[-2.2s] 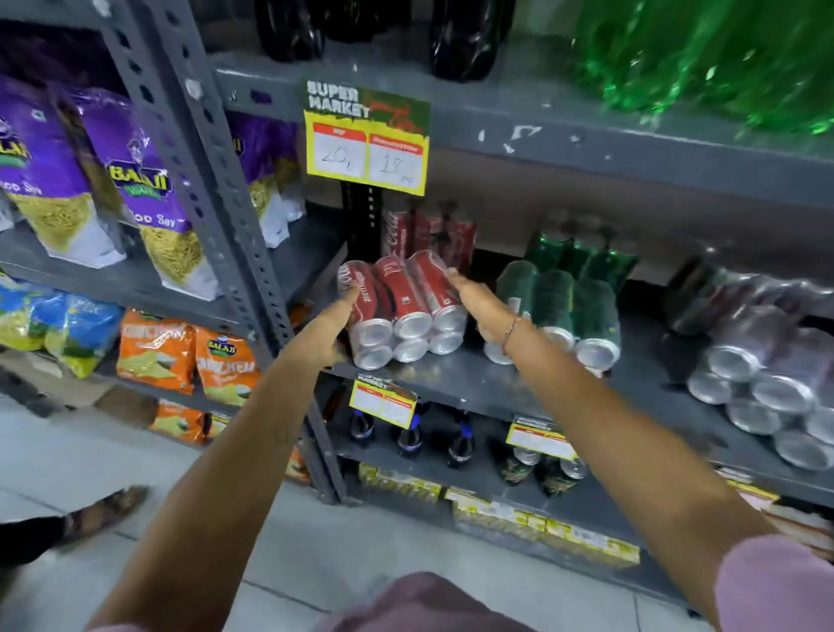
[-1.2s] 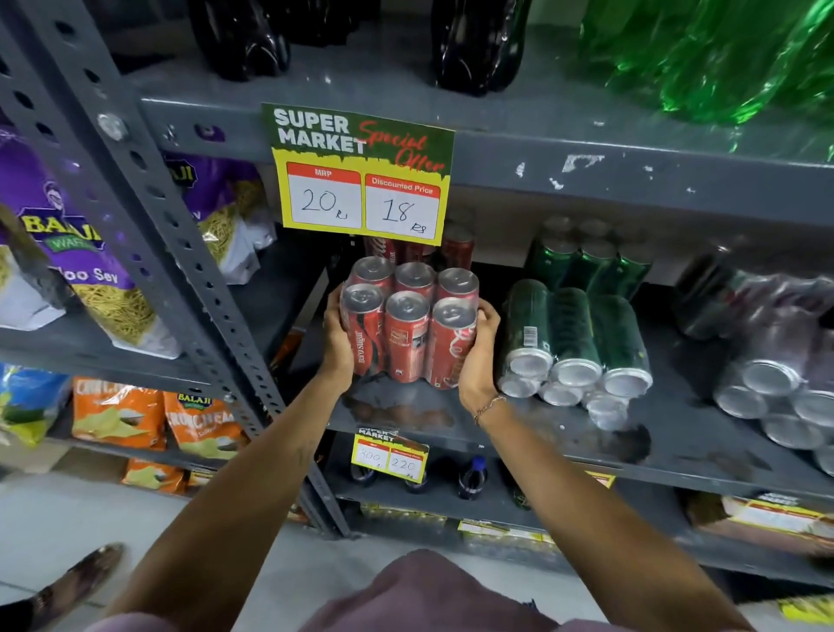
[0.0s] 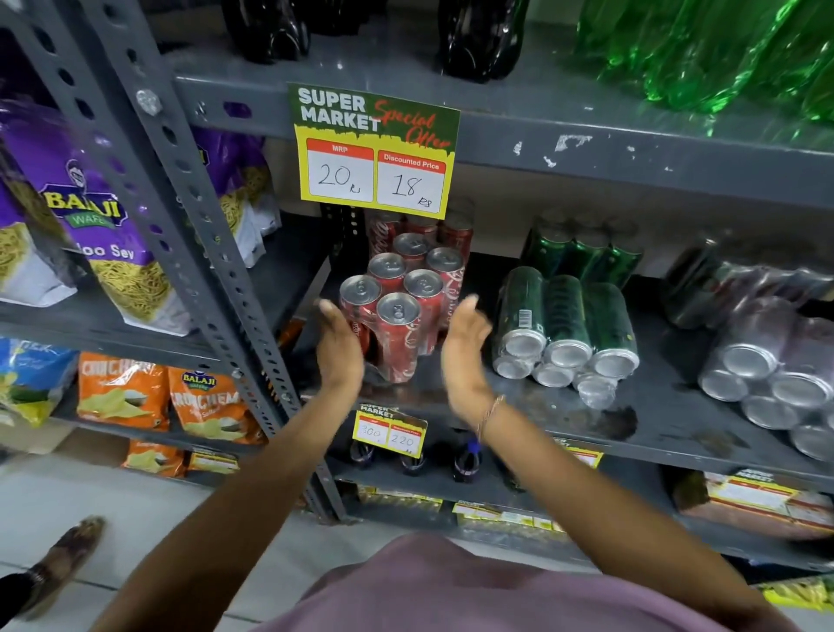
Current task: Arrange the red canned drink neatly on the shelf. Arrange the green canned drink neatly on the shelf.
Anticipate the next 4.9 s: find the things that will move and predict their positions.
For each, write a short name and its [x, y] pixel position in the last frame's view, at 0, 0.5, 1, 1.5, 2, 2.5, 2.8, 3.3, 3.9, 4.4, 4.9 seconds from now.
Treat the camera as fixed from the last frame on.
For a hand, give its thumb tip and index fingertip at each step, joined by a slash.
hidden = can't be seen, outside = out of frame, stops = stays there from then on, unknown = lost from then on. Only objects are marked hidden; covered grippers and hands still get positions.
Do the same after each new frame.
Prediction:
six-pack of green cans: [566, 331] [566, 331] [566, 331] [566, 331] [561, 330] [603, 332] [603, 333] [615, 334] [591, 338] [598, 333] [601, 332]
left hand: [326, 299]/[325, 303] [342, 296]/[375, 301] [326, 271]/[349, 281] [541, 285]/[503, 272] [504, 292]/[504, 308] [536, 310]/[554, 304] [529, 315]/[521, 314] [602, 338]/[553, 334] [531, 331]/[523, 320] [532, 306]/[561, 317] [532, 297]/[561, 306]
right hand: [468, 302]/[459, 309] [485, 270]/[442, 278] [475, 301]/[464, 302] [646, 305]/[636, 325] [635, 305]/[587, 343] [663, 324]/[631, 323] [678, 316]/[626, 315] [703, 344]/[651, 340] [671, 287]/[618, 297] [679, 314]/[622, 316] [691, 322]/[634, 325]

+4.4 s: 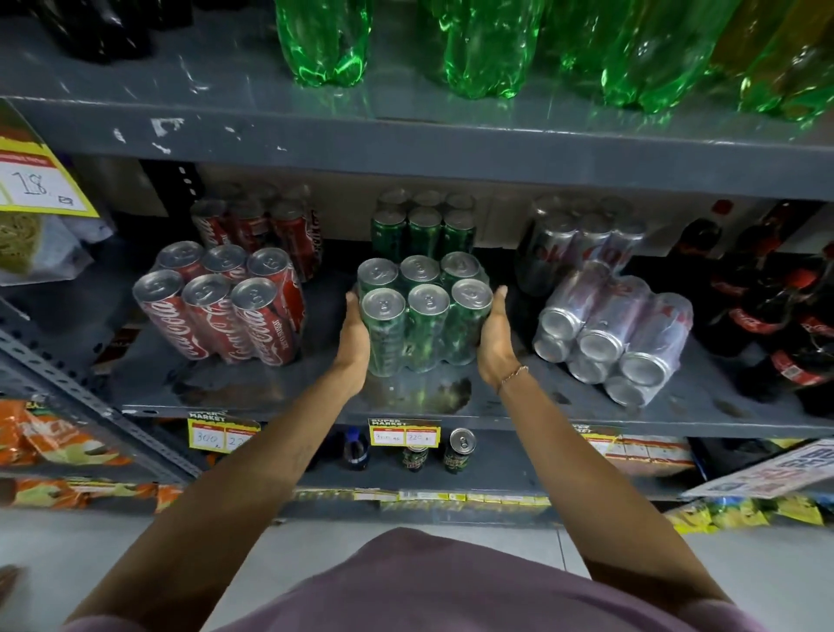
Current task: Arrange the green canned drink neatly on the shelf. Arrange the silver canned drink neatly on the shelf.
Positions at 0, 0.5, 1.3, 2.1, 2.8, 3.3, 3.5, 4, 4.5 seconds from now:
six-pack of silver Diet Coke cans: [611, 331] [611, 331] [599, 331] [596, 321] [593, 314] [620, 322] [625, 332] [605, 327] [604, 318]
left hand: [352, 292]/[390, 300] [355, 282]/[392, 288] [559, 285]/[540, 290] [538, 311]/[565, 326] [538, 307]/[530, 304] [636, 337]/[586, 322] [586, 328]/[569, 319] [585, 335]/[537, 328] [535, 279]/[577, 289]
right hand: [497, 286]/[459, 292] [504, 292]/[466, 300] [672, 343]/[655, 354] [674, 307]/[653, 313] [666, 299]/[644, 295] [724, 314]/[658, 314] [722, 362]/[660, 369] [702, 276]/[657, 280] [697, 310]/[651, 314]

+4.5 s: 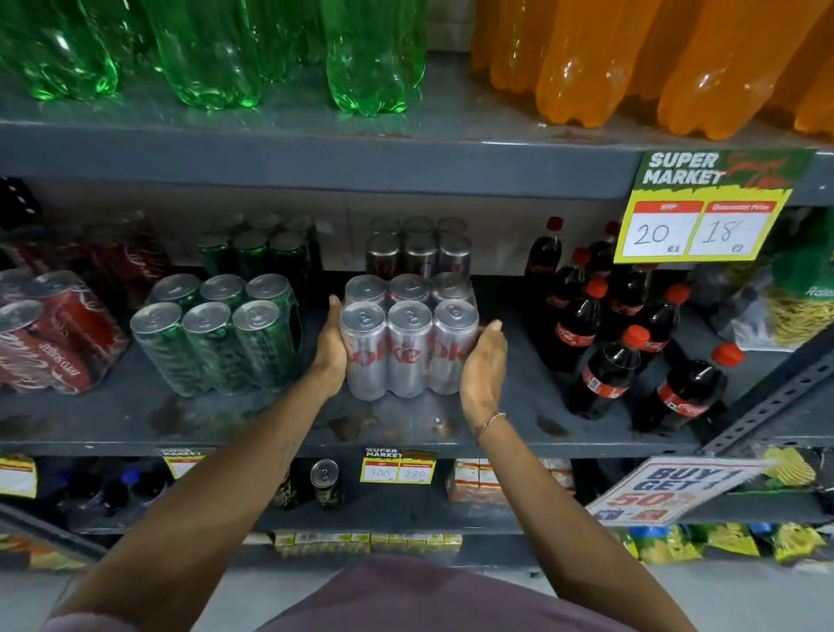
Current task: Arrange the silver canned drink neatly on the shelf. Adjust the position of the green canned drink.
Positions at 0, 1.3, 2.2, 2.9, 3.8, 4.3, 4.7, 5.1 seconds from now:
six-pack of green cans: [218, 332] [218, 332] [218, 332] [218, 332] [218, 332] [218, 332] [221, 335] [213, 362]
six-pack of silver Diet Coke cans: [410, 334] [420, 333] [424, 372] stops
left hand: [334, 295]/[379, 304] [338, 292]/[390, 303] [353, 350]/[385, 357] [350, 353]/[386, 363] [268, 280]/[303, 272] [124, 296]/[156, 302] [157, 318]/[193, 326] [141, 341]/[182, 344]
right hand: [495, 322]/[470, 329] [492, 291]/[445, 295] [482, 351]/[465, 350] [484, 354]/[467, 353] [400, 269]/[374, 273] [310, 296]/[314, 304] [302, 314]/[264, 322] [292, 341]/[263, 346]

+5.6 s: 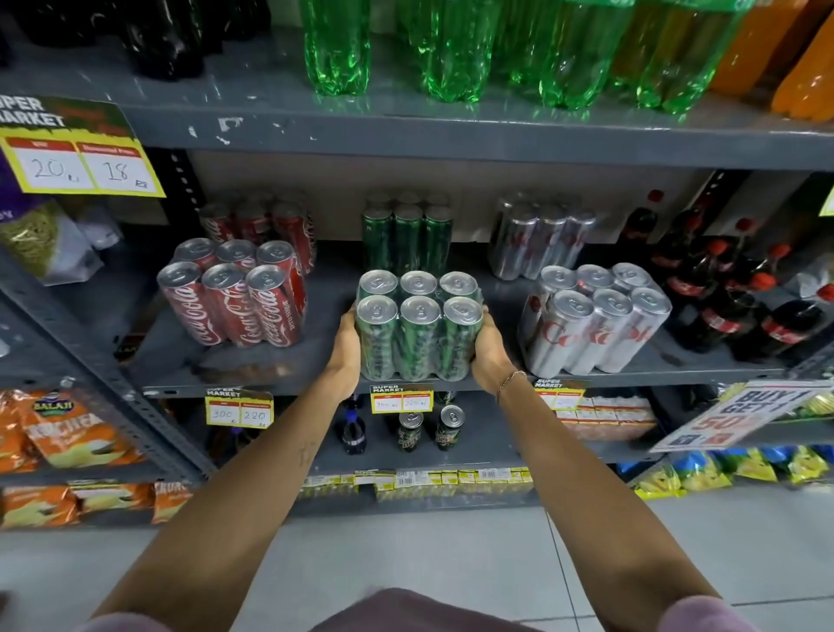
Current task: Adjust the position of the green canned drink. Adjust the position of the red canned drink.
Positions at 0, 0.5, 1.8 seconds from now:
six-pack of red Coca-Cola cans: [235, 292] [235, 292] [260, 318]
left hand: [356, 307]/[390, 313] [306, 274]/[329, 270] [166, 296]/[204, 310]
right hand: [478, 304]/[443, 314] [484, 251]/[463, 252] [311, 296]/[270, 306]

